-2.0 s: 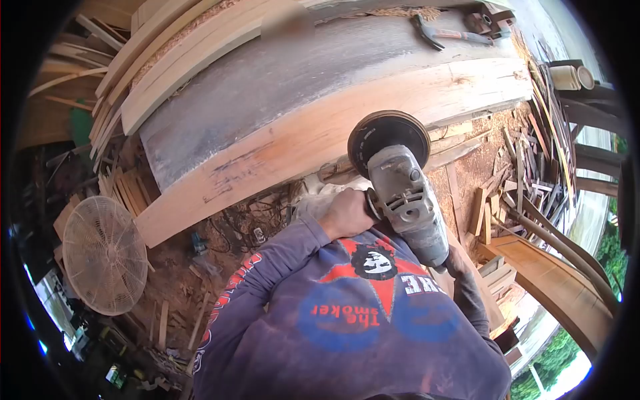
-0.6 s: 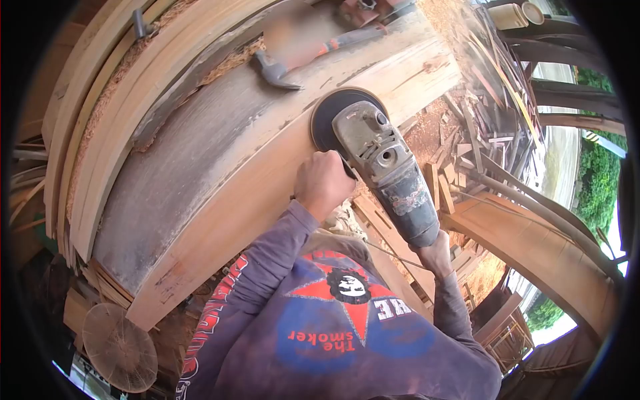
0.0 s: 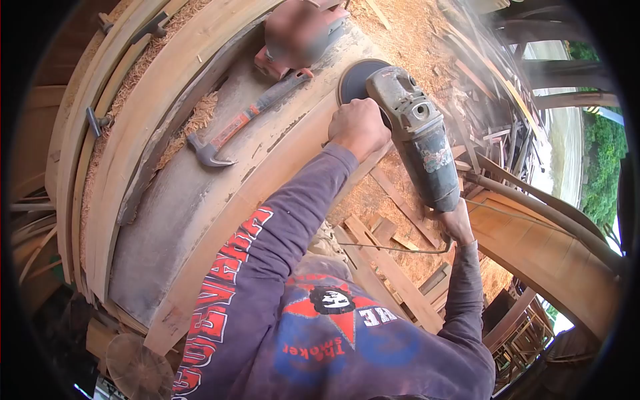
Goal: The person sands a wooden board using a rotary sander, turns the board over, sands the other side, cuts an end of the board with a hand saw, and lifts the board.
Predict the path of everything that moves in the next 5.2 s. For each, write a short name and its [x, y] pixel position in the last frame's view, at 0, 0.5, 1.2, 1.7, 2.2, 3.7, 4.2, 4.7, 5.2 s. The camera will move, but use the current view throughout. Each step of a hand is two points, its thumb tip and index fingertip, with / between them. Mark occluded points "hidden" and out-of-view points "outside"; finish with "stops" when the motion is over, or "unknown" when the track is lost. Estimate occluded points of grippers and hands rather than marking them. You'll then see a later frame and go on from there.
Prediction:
grey rotary disc sander: [413, 130] [433, 135] [359, 213] [269, 271] [279, 280] [325, 231] [235, 297] [196, 329] [210, 310]
left hand: [378, 129]/[369, 123] [398, 112]/[396, 110] [314, 195]/[314, 193] [229, 275]/[224, 266] [238, 282]/[236, 276] [283, 253]/[279, 250] [218, 324]/[212, 321] [195, 339]/[194, 339] [203, 325]/[201, 323]
right hand: [431, 213]/[434, 199] [429, 219]/[433, 212] [356, 283]/[363, 276] [296, 324]/[303, 311] [306, 329]/[312, 320] [362, 286]/[366, 273] [295, 318]/[291, 308] [235, 343]/[235, 333] [260, 334]/[267, 323]

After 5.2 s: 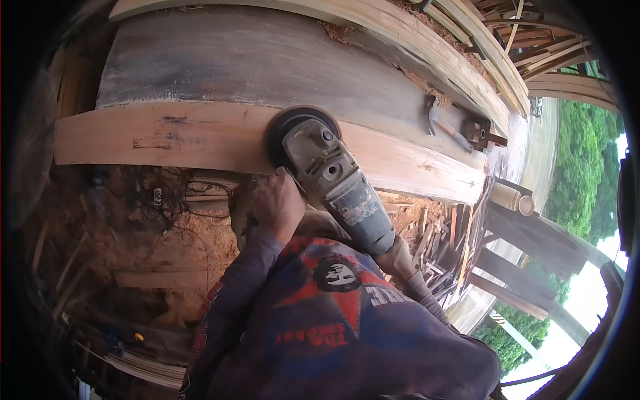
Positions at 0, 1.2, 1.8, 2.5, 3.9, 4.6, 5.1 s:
grey rotary disc sander: [334, 181] [482, 207] [478, 222] [323, 159] [197, 153] [359, 192] [193, 134]
left hand: [288, 184]/[283, 179] [475, 192]/[474, 190] [475, 206]/[474, 202] [276, 151]/[273, 149] [159, 166]/[156, 164] [328, 179]/[326, 175] [162, 144]/[159, 141]
right hand: [366, 248]/[373, 242] [464, 251]/[464, 249] [445, 260]/[446, 260] [318, 230]/[325, 221] [258, 234]/[276, 222] [338, 273]/[344, 272] [238, 221]/[250, 211]

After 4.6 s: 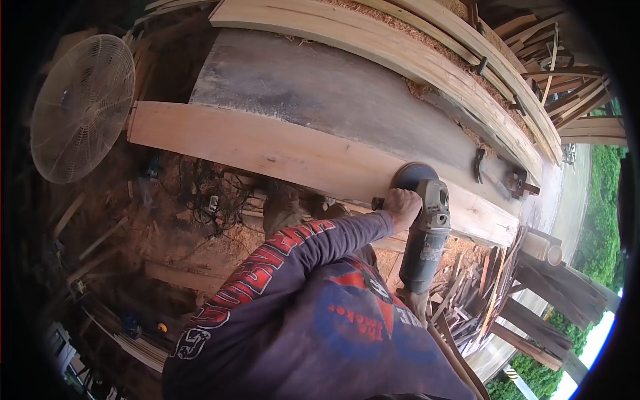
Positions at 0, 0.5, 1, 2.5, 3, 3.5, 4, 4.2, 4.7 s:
grey rotary disc sander: [428, 223] [314, 154] [188, 112] [142, 128] [170, 149] [243, 166] [341, 216] [373, 237] [383, 223]
left hand: [408, 209]/[406, 207] [280, 155]/[276, 151] [164, 131]/[163, 131] [128, 150]/[126, 153] [157, 172]/[151, 174] [220, 192]/[211, 186] [307, 229]/[299, 211] [340, 243]/[335, 228] [360, 197]/[360, 190]
right hand: [401, 289]/[405, 289] [339, 232]/[349, 226] [230, 159]/[246, 150] [177, 147]/[190, 131] [211, 172]/[225, 164] [292, 215]/[303, 208] [366, 279]/[374, 274] [374, 289]/[381, 286] [351, 283]/[359, 280]

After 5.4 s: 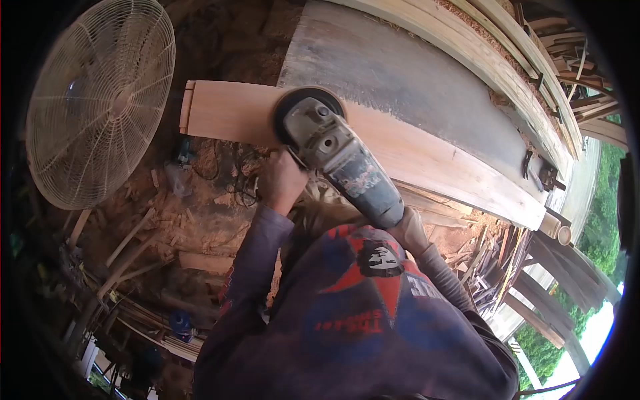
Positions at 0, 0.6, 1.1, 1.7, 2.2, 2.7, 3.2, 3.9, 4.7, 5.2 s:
grey rotary disc sander: [338, 159] [319, 146] [441, 187] [503, 235] [469, 226] [426, 202] [494, 238] [534, 252] [529, 236] [497, 212]
left hand: [302, 164]/[289, 154] [287, 151]/[273, 149] [418, 184]/[410, 174] [502, 214]/[500, 215] [465, 208]/[466, 198] [406, 193]/[404, 179] [493, 224]/[493, 215] [537, 241]/[536, 236] [531, 221]/[532, 214] [497, 197]/[496, 188]
right hand: [374, 224]/[383, 214] [369, 207]/[385, 190] [449, 249]/[452, 243] [471, 277]/[471, 276] [443, 271]/[443, 268] [426, 267]/[427, 260] [473, 278]/[471, 276] [517, 277]/[515, 276] [512, 266]/[509, 265] [477, 258]/[475, 256]

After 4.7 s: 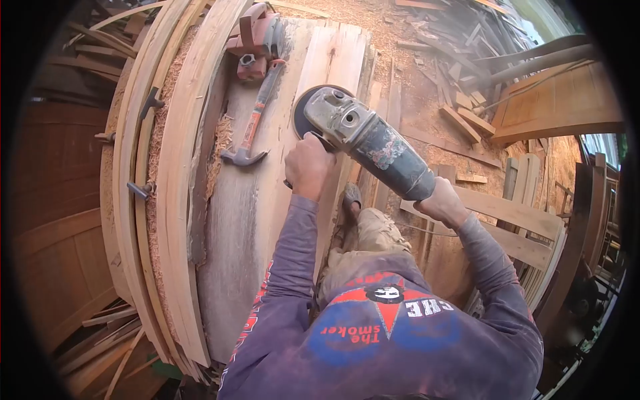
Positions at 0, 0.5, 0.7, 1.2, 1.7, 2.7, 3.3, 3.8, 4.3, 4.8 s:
grey rotary disc sander: [362, 138] [309, 287] [302, 316] [319, 258] [361, 134] [394, 40] [367, 186] [318, 317] [300, 325] [332, 217]
left hand: [325, 152]/[311, 147] [287, 305]/[278, 301] [290, 331]/[286, 331] [306, 284]/[296, 282] [342, 168]/[330, 171] [356, 40]/[354, 42] [324, 210]/[320, 211] [309, 339]/[300, 337] [299, 341]/[292, 343] [320, 255]/[308, 252]
right hand: [420, 199]/[420, 193] [369, 312]/[372, 302] [360, 335]/[363, 321] [385, 281]/[384, 266] [436, 160]/[436, 151] [446, 101]/[449, 98] [421, 243]/[425, 228] [369, 331]/[371, 316] [352, 328]/[348, 312] [405, 230]/[406, 217]

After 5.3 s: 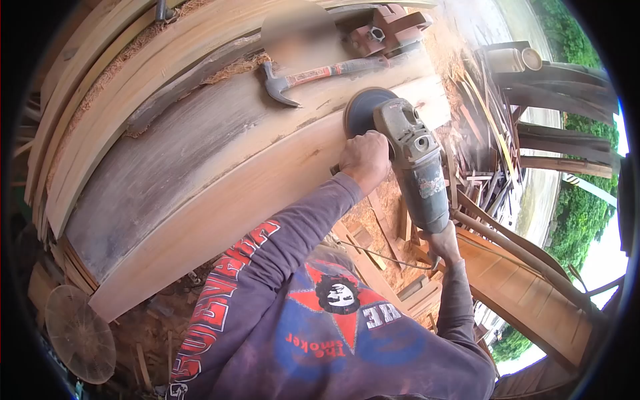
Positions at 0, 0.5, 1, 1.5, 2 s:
grey rotary disc sander: [412, 158] [451, 136] [396, 204] [233, 268] [217, 281]
left hand: [384, 160]/[372, 149] [430, 119]/[428, 117] [369, 188]/[364, 174] [199, 252]/[192, 236] [185, 261]/[184, 249]
right hand: [420, 231]/[424, 224] [445, 208]/[448, 203] [377, 275]/[382, 266] [259, 329]/[268, 316] [239, 337]/[244, 330]

